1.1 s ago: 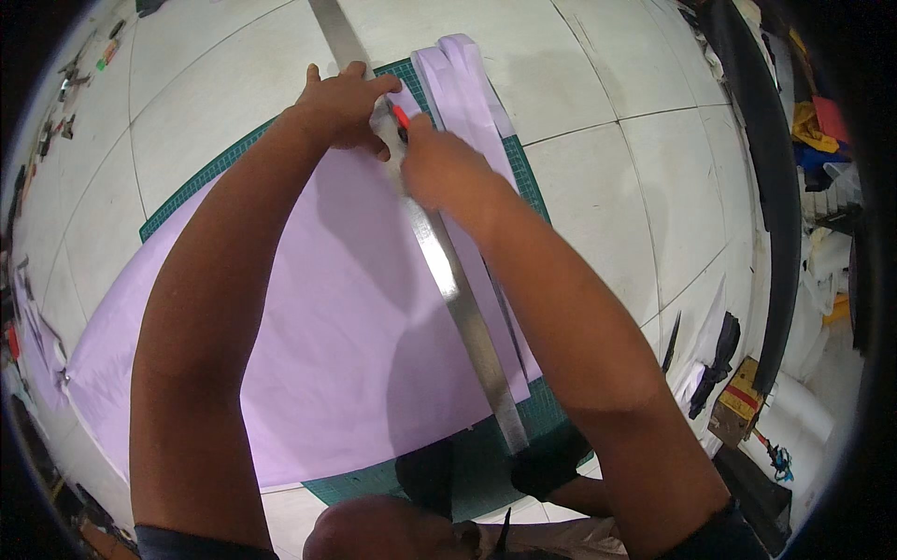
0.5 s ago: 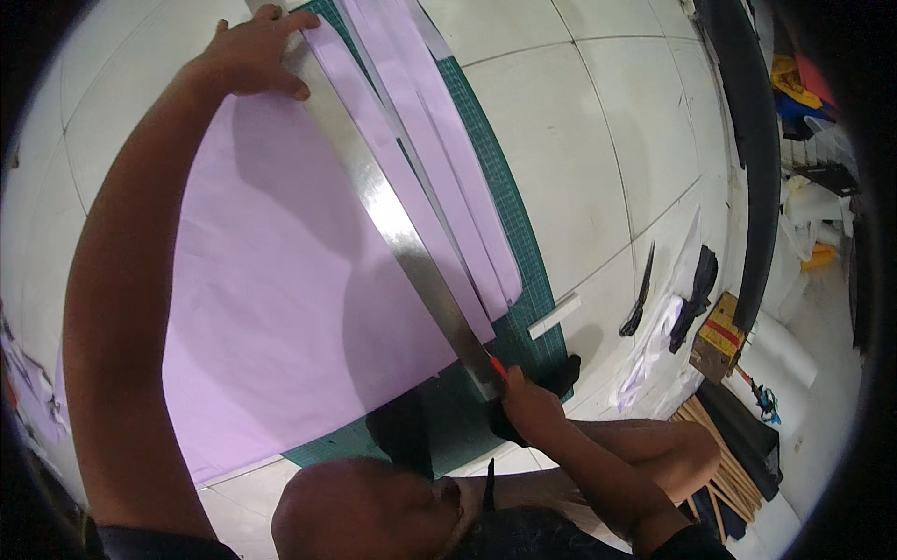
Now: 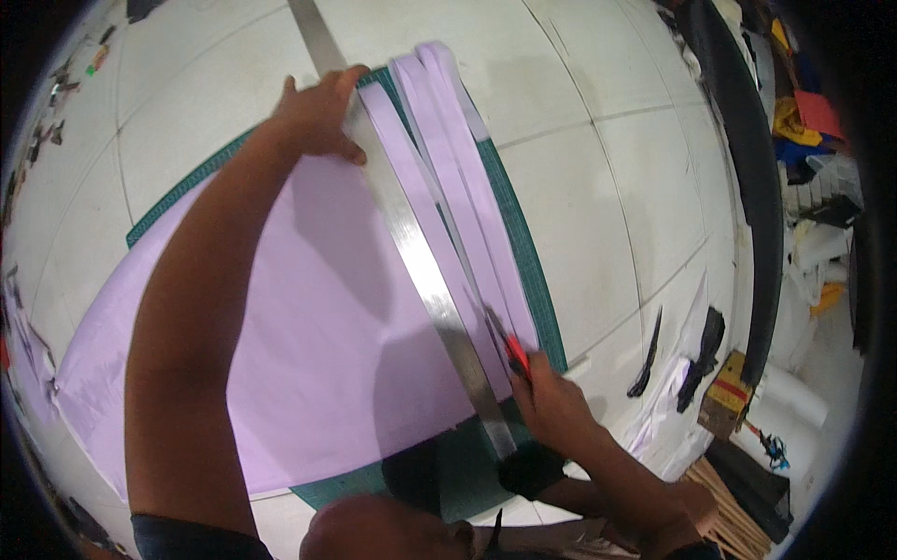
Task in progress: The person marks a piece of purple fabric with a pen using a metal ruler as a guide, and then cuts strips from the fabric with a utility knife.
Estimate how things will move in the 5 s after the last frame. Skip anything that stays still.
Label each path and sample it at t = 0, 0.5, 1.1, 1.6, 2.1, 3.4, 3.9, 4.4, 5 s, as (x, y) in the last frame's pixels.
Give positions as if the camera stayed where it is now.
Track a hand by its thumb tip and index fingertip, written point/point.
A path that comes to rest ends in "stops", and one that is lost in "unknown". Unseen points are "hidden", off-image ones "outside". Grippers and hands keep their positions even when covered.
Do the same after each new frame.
red utility knife: (514, 350) (378, 123) (396, 147) (510, 415) (547, 415) (375, 126) (412, 210) (520, 442) (528, 423)
long metal ruler: (409, 241) (412, 246) (414, 247) (422, 266) (407, 247) (405, 257) (388, 221) (410, 257) (395, 234)
left hand: (351, 159)/(360, 69) (358, 162)/(356, 63) (354, 160)/(376, 93) (346, 153)/(372, 86) (372, 107)/(353, 88) (329, 103)/(369, 92) (333, 104)/(370, 90) (355, 99)/(367, 90) (368, 98)/(357, 82)
right hand: (518, 380)/(531, 369) (379, 158)/(397, 146) (411, 179)/(416, 171) (518, 438)/(525, 427) (542, 440)/(553, 432) (386, 164)/(393, 153) (437, 245)/(438, 227) (530, 463)/(536, 455) (520, 446)/(531, 441)

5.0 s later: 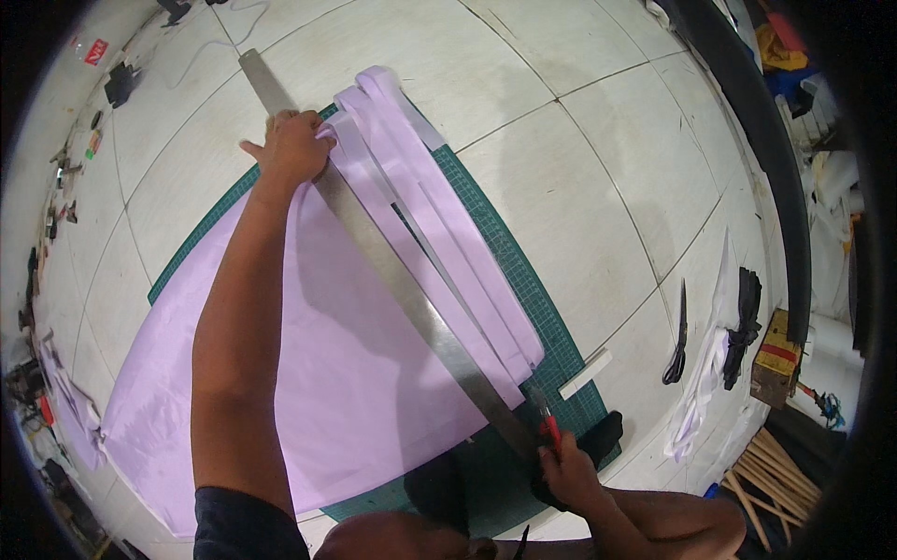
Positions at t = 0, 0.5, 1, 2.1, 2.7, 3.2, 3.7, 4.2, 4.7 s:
red utility knife: (551, 427) (547, 431) (509, 418) (518, 425) (619, 354) (605, 369) (565, 367) (566, 366) (566, 264)
long metal ruler: (383, 259) (387, 270) (378, 250) (364, 266) (381, 295) (387, 305) (386, 304) (387, 303) (362, 266)
small flat white bar: (586, 374) (586, 374) (586, 374) (586, 374) (578, 372) (557, 381) (520, 397) (523, 397) (498, 305)
left hand: (327, 138)/(315, 125) (318, 124)/(314, 108) (325, 186)/(305, 163) (326, 210)/(290, 166) (331, 251)/(288, 165) (327, 249)/(284, 166) (328, 249)/(281, 166) (331, 245)/(286, 165) (299, 199)/(291, 176)
right hand: (544, 452)/(556, 446) (534, 451)/(551, 441) (492, 444)/(518, 422) (501, 432)/(520, 421) (595, 356)/(601, 351) (582, 373)/(586, 362) (539, 380)/(545, 365) (542, 379)/(547, 364) (539, 276)/(540, 265)

